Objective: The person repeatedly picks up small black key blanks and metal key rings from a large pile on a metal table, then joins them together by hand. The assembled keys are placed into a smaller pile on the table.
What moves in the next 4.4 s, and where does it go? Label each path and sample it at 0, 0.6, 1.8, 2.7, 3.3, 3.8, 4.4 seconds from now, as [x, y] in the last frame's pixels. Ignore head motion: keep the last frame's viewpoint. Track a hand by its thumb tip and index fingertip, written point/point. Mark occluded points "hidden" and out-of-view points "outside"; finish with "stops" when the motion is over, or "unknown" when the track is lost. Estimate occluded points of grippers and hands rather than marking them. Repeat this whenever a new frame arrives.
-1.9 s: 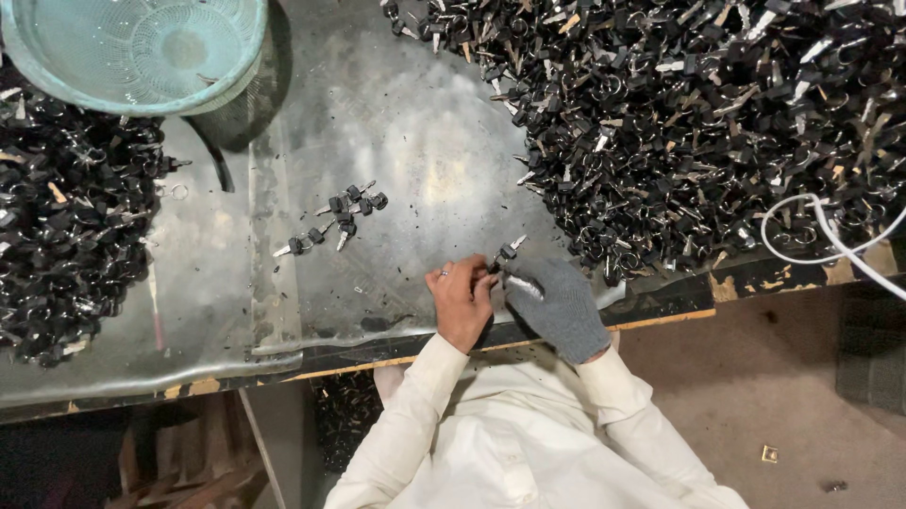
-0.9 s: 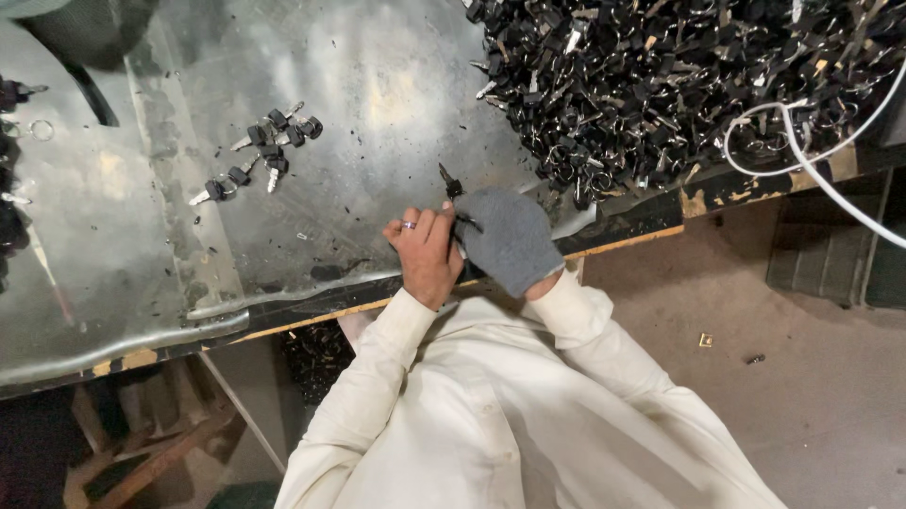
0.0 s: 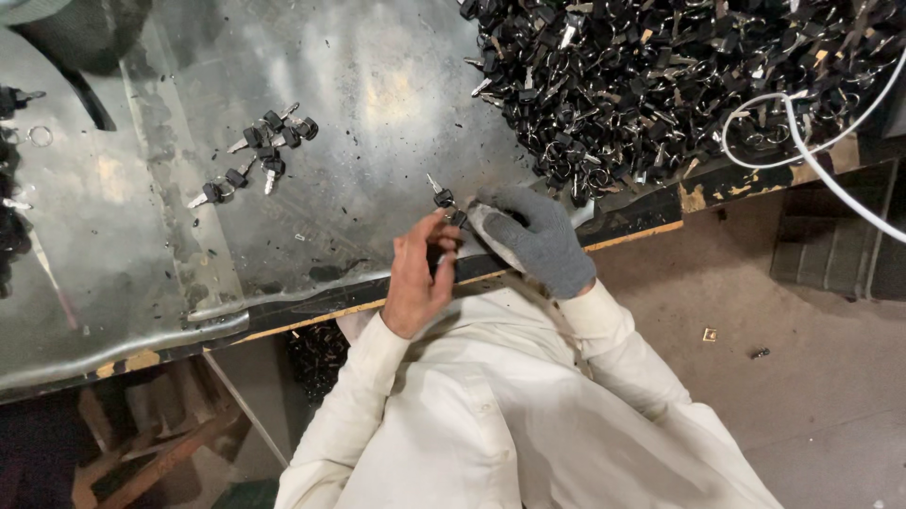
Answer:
pair of black-headed keys on a ring: [450, 208] [432, 207] [425, 194] hidden hidden hidden hidden
pair of black-headed keys on a ring: hidden hidden hidden hidden [499, 214] [442, 246] [443, 206]
small metal trimming blade: [484, 212] [474, 240] [460, 243] [528, 201] [515, 214] [491, 231] [545, 224]
left hand: [457, 254]/[441, 207] [429, 225]/[429, 217] [414, 219]/[407, 200] [480, 59]/outside [483, 214]/[491, 200] [421, 253]/[419, 234] [438, 221]/[444, 205]
right hand: [482, 215]/[476, 197] [463, 243]/[467, 218] [455, 255]/[450, 233] [508, 243]/[521, 173] [490, 232]/[504, 192] [462, 254]/[480, 211] [510, 229]/[523, 190]

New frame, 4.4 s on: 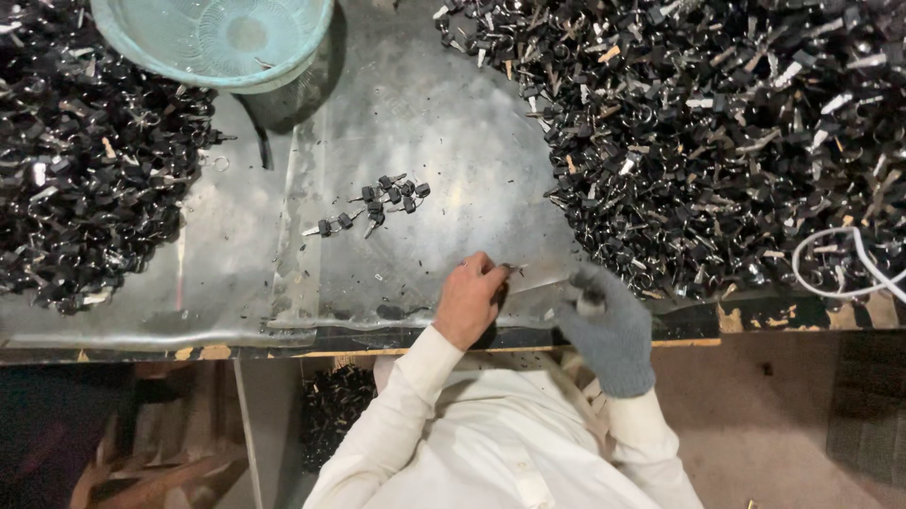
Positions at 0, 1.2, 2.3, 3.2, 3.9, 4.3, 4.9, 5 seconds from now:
pair of black-headed keys on a ring: [507, 274] [506, 276] [488, 264] [485, 278] [509, 308] [522, 278] [512, 275] [512, 270]
small metal trimming blade: [587, 298] [518, 295] [503, 279] [502, 319] [533, 308] [559, 266] [523, 295] [515, 294]
left hand: [501, 285]/[508, 273] [492, 292]/[493, 287] [475, 295]/[485, 271] [466, 302]/[470, 284] [506, 315]/[500, 303] [504, 302]/[517, 284] [498, 289]/[501, 283] [495, 289]/[502, 286]
right hand: [559, 299]/[573, 269] [513, 300]/[511, 280] [492, 286]/[492, 276] [503, 323]/[500, 298] [507, 323]/[524, 275] [532, 277]/[558, 237] [517, 294]/[516, 273] [513, 293]/[512, 273]

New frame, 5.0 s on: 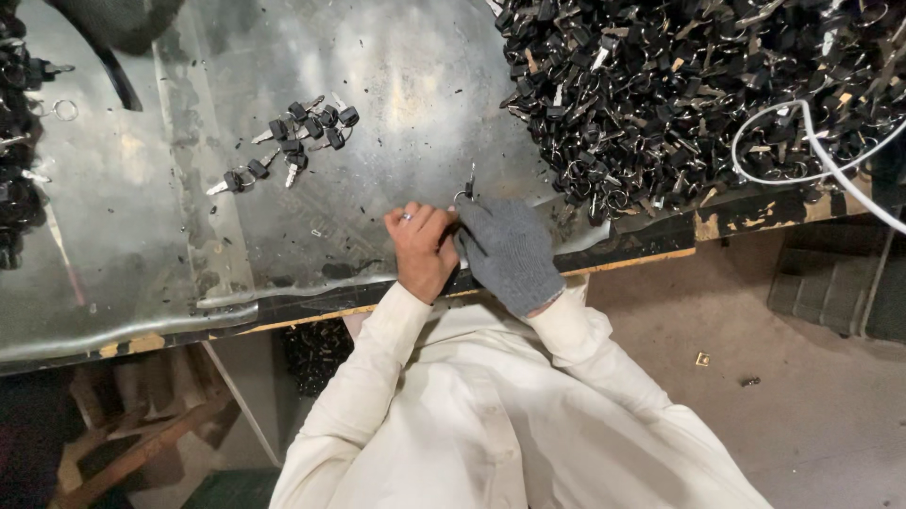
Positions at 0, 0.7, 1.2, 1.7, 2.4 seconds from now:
small metal trimming blade: [469, 235] [464, 239] [456, 242] [482, 269] [477, 251]
left hand: [446, 225]/[453, 221] [442, 221]/[448, 209] [435, 226]/[446, 213] [439, 228]/[412, 185] [431, 227]/[425, 211]
right hand: [466, 233]/[462, 210] [460, 238]/[457, 222] [455, 238]/[453, 214] [482, 275]/[477, 250] [468, 259]/[467, 235]

